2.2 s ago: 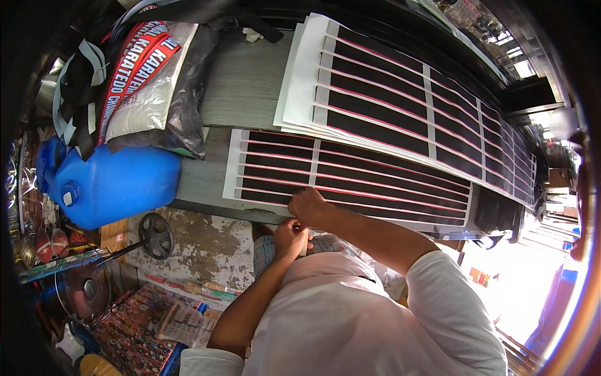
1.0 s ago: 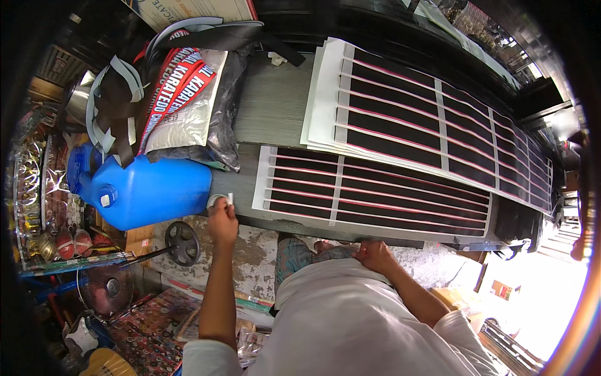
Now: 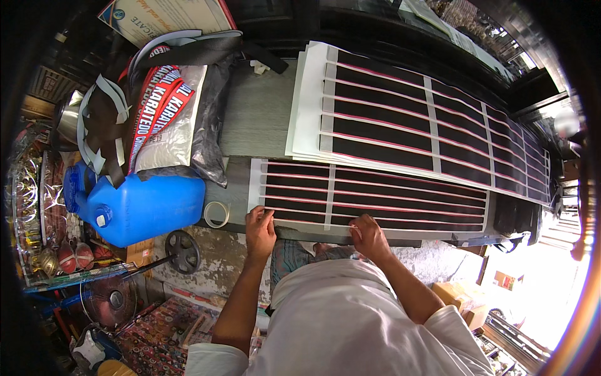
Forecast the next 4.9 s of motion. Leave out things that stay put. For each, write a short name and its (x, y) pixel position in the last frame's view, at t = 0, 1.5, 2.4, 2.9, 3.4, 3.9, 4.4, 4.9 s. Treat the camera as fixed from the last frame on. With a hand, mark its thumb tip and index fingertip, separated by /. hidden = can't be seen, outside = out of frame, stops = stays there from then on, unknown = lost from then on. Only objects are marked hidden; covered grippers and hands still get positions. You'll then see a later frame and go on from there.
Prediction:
left hand: (270, 219)/(272, 210) (258, 218)/(261, 209) (258, 218)/(261, 208) (272, 218)/(266, 210) (296, 217)/(269, 210) (293, 216)/(267, 211) stops
right hand: (354, 230)/(353, 225) (319, 239)/(309, 225) (304, 236)/(291, 219) (316, 241)/(309, 222) (342, 233)/(340, 216) (340, 225)/(341, 216) (342, 222)/(343, 215) (344, 216)/(344, 214)

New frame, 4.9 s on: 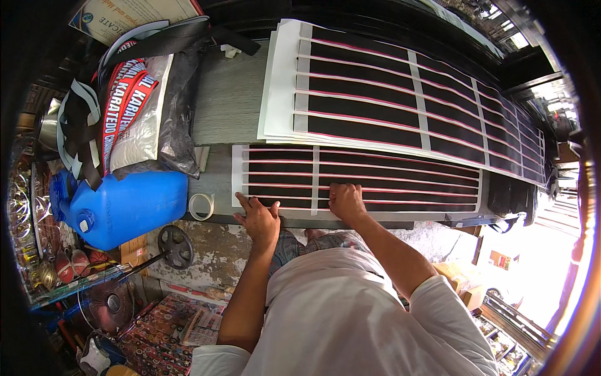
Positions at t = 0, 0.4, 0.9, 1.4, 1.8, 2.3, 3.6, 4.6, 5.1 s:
left hand: (276, 203)/(252, 199) (276, 203)/(253, 200) (272, 199)/(252, 200) (274, 198)/(249, 197) (272, 200)/(250, 198) (271, 199)/(251, 199) (255, 207)/(252, 201) stops
right hand: (332, 200)/(332, 197) (334, 201)/(331, 199) (339, 203)/(336, 199) (322, 224)/(319, 208) (319, 210)/(316, 201) (328, 212)/(324, 201) (328, 206)/(324, 200) (314, 210)/(314, 199) (315, 209)/(316, 200)

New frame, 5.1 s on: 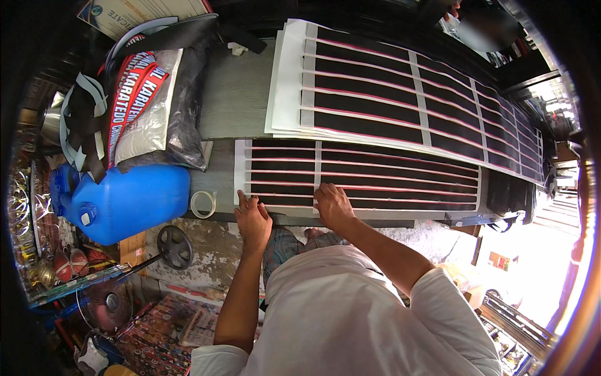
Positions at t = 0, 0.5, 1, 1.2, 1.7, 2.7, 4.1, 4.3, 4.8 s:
left hand: (261, 205)/(255, 199) (256, 201)/(248, 190) stops
right hand: (317, 207)/(318, 199) (336, 196)/(338, 187) (334, 200)/(335, 186) (334, 200)/(334, 187) (328, 199)/(331, 187) (364, 200)/(365, 192) (361, 198)/(363, 196) stops

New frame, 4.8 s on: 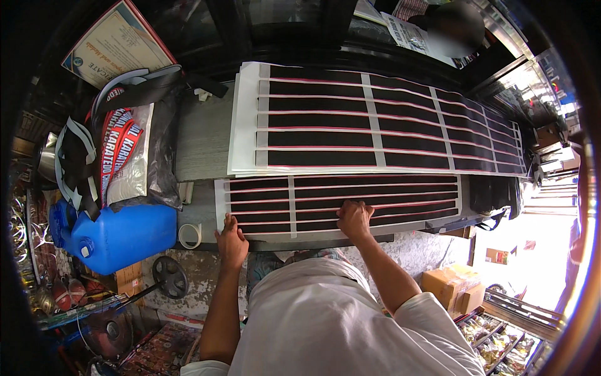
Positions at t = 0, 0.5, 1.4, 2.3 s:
right hand: (341, 215)/(343, 214) (339, 213)/(343, 213) (295, 221)/(292, 215) (292, 239)/(292, 229)

